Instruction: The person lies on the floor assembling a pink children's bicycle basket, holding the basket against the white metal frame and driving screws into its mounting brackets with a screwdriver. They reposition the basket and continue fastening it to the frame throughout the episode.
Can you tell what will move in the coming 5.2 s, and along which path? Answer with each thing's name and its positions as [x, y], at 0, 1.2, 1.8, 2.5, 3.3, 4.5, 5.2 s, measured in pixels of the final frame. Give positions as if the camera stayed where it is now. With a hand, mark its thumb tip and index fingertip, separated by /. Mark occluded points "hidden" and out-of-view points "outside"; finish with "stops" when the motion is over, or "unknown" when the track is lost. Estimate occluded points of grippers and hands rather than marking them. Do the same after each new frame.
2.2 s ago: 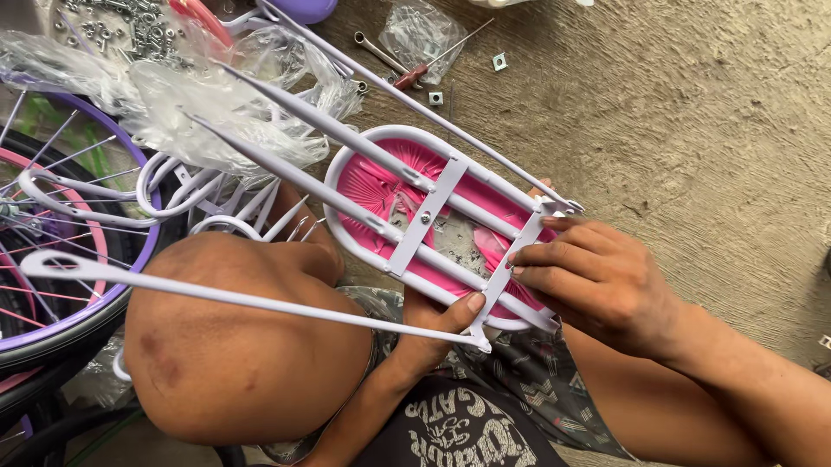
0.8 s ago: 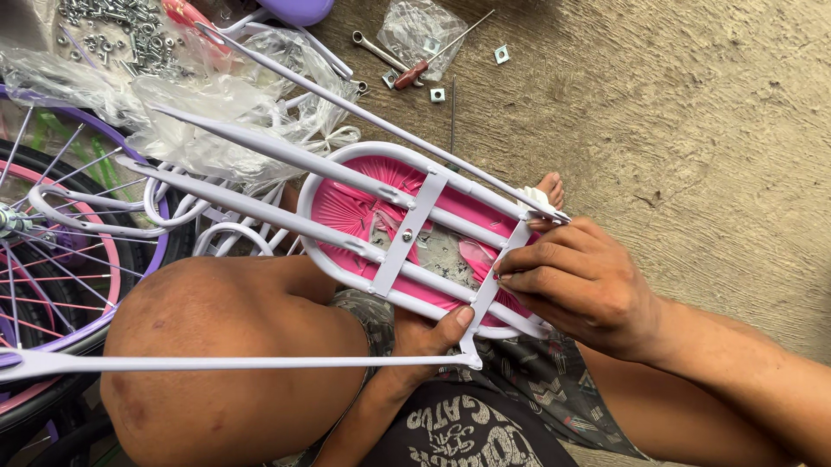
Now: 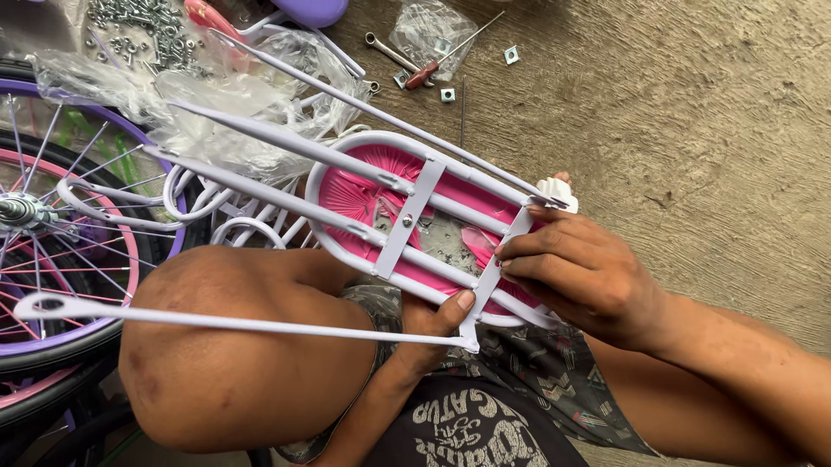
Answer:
pink padded seat with white metal rack frame: [428, 230] [380, 221] [356, 206] [396, 191] [412, 197] [400, 196] [400, 196]
green-handled screwdriver: [462, 143] [462, 143] [462, 143] [644, 267] [623, 280] [580, 299] [551, 293]
small silver screw: [499, 263] [440, 230] [414, 210] [452, 233] [464, 244] [451, 246] [462, 241]
left hand: [467, 299]/[453, 264] [416, 273]/[400, 239] [394, 260]/[378, 233] [413, 255]/[398, 230] [426, 265]/[404, 223] [421, 263]/[398, 225] [425, 263]/[396, 227]
right hand: [516, 285]/[508, 265] [510, 175]/[526, 157] [417, 190]/[429, 174] [635, 257]/[634, 209] [731, 330]/[717, 270] [706, 348]/[693, 282] [680, 353]/[670, 331]

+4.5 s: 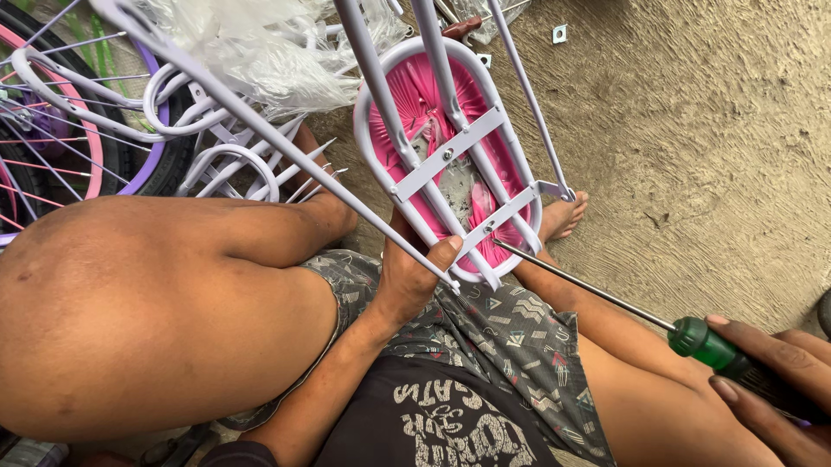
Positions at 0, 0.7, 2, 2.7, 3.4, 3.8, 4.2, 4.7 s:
pink padded seat with white metal rack frame: [448, 163] [447, 162] [451, 156] [440, 155] [436, 154] [432, 154] stops
green-handled screwdriver: [657, 320] [640, 311] [574, 297] [610, 304] [609, 309] [611, 309] stops
small silver screw: [490, 228] [491, 224] hidden [484, 207] [481, 208] [477, 207] stops
left hand: [456, 240]/[436, 194] [460, 240]/[432, 195] [468, 225]/[426, 179] [458, 224]/[429, 179] [455, 225]/[427, 184] [448, 226]/[425, 190] [448, 227]/[420, 185] [443, 230]/[416, 185]
right hand: [715, 380]/[719, 315] [693, 382]/[693, 360] [658, 360]/[627, 315] [663, 360]/[662, 303] [664, 365]/[664, 305] [669, 367]/[666, 307] [672, 372]/[670, 308] [671, 375]/[673, 310]

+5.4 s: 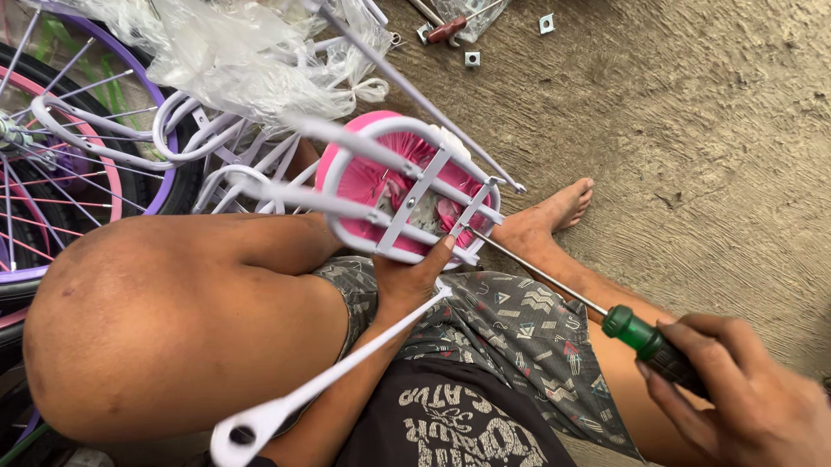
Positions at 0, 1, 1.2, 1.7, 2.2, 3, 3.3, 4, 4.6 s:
pink padded seat with white metal rack frame: [410, 192] [449, 190] [473, 201] [447, 189] [449, 188] [454, 190] [456, 190] [459, 195] [468, 192]
green-handled screwdriver: [592, 306] [565, 333] [556, 342] [574, 345] [561, 337] [566, 334] [562, 334] stops
small silver screw: [465, 226] hidden hidden [490, 230] [496, 223] [502, 223] [497, 225] [504, 224] hidden
left hand: [451, 242]/[433, 221] [474, 235]/[455, 208] [491, 247]/[473, 224] [479, 226]/[456, 214] [486, 228]/[462, 214] [492, 234]/[471, 221] [494, 233]/[471, 219] [497, 241]/[480, 235] [491, 237]/[452, 207]
right hand: [648, 369]/[669, 324] [599, 387]/[620, 358] [594, 393]/[603, 363] [613, 399]/[618, 368] [590, 389]/[599, 359] [595, 388]/[603, 357] [590, 389]/[601, 358] [587, 387]/[598, 354] [589, 380]/[593, 351]

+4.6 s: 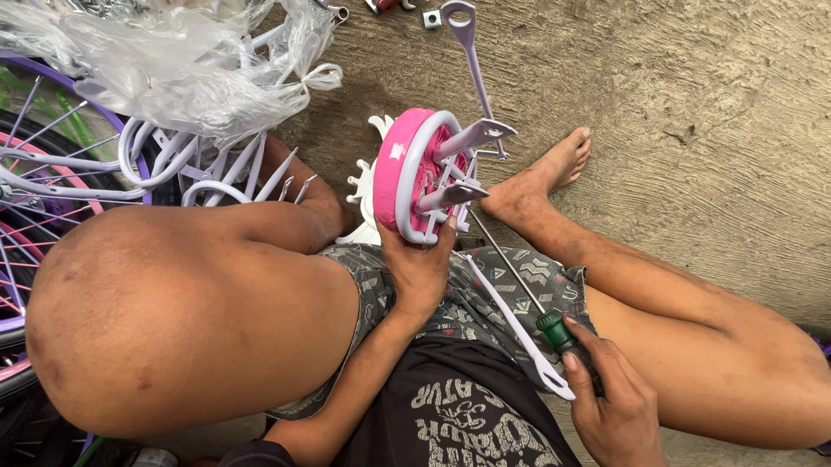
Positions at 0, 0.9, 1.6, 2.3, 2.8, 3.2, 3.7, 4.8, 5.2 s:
left hand: [454, 219]/[409, 194] [456, 221]/[412, 203] [456, 222]/[413, 201] [456, 223]/[415, 202] [457, 223]/[416, 201] [458, 225]/[416, 202] [459, 224]/[419, 207] stops

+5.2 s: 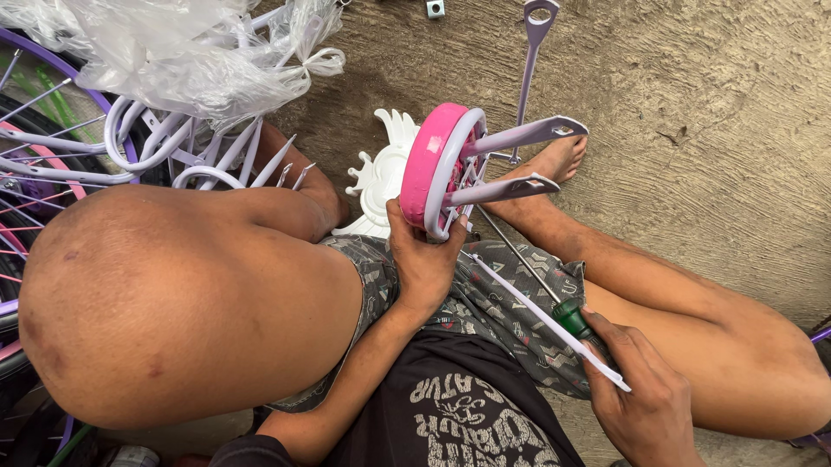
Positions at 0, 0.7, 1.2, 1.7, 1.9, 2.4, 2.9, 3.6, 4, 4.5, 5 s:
pink padded seat with white metal rack frame: [444, 171] [442, 169] [434, 166] [397, 157] [357, 149] [314, 164] [332, 171] [347, 165] [361, 154] [375, 149] [387, 150]
green-handled screwdriver: [551, 293] [552, 292] [560, 294] [655, 267] [712, 216] [481, 135] [438, 109] stops
small silver screw: hidden hidden hidden hidden hidden hidden hidden hidden hidden [461, 215] [442, 198]
left hand: [465, 217]/[425, 199] [463, 215]/[423, 194] [460, 213]/[417, 191] [423, 205]/[385, 181] [388, 205]/[353, 183] [336, 213]/[314, 190] [344, 222]/[328, 204] [352, 211]/[339, 199] [366, 201]/[353, 192] [384, 197]/[368, 182] [405, 201]/[377, 180]
right hand: [585, 353]/[589, 310] [586, 349]/[590, 310] [593, 344]/[597, 314] [646, 322]/[641, 275] [617, 244]/[628, 220] [456, 151]/[477, 141] [449, 171]/[462, 162] [441, 177]/[452, 169] [469, 178]/[482, 170] [468, 221]/[472, 207] [455, 215]/[448, 195]

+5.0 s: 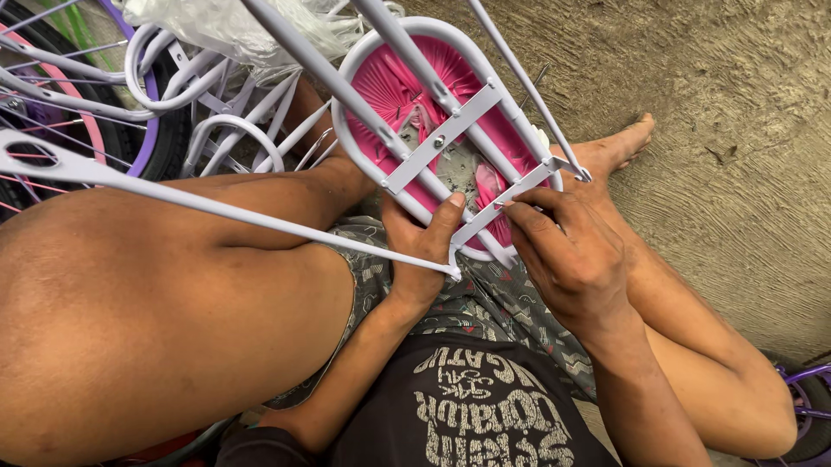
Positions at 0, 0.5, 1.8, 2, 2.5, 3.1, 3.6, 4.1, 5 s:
pink padded seat with white metal rack frame: [444, 140] [442, 139] [438, 139] [438, 142] [434, 145] [430, 148] [428, 144] [423, 141] [361, 132]
small silver screw: [503, 206] [495, 203] [491, 200] [491, 199] [489, 196] [484, 195] [481, 194] [476, 198] [430, 183]
left hand: [456, 199]/[424, 170] [454, 196]/[423, 169] [453, 194]/[421, 168] [451, 194]/[420, 166] [453, 197]/[419, 171] [446, 199]/[415, 174] [443, 194]/[415, 171] [435, 192]/[407, 168] [374, 182]/[368, 179]
right hand: [513, 226]/[512, 206] [503, 219]/[502, 203] [501, 214]/[503, 200] [497, 212]/[503, 200] [491, 207]/[501, 199] [486, 206]/[494, 198] [481, 203]/[492, 196] [477, 210]/[488, 191] [544, 138]/[548, 131]

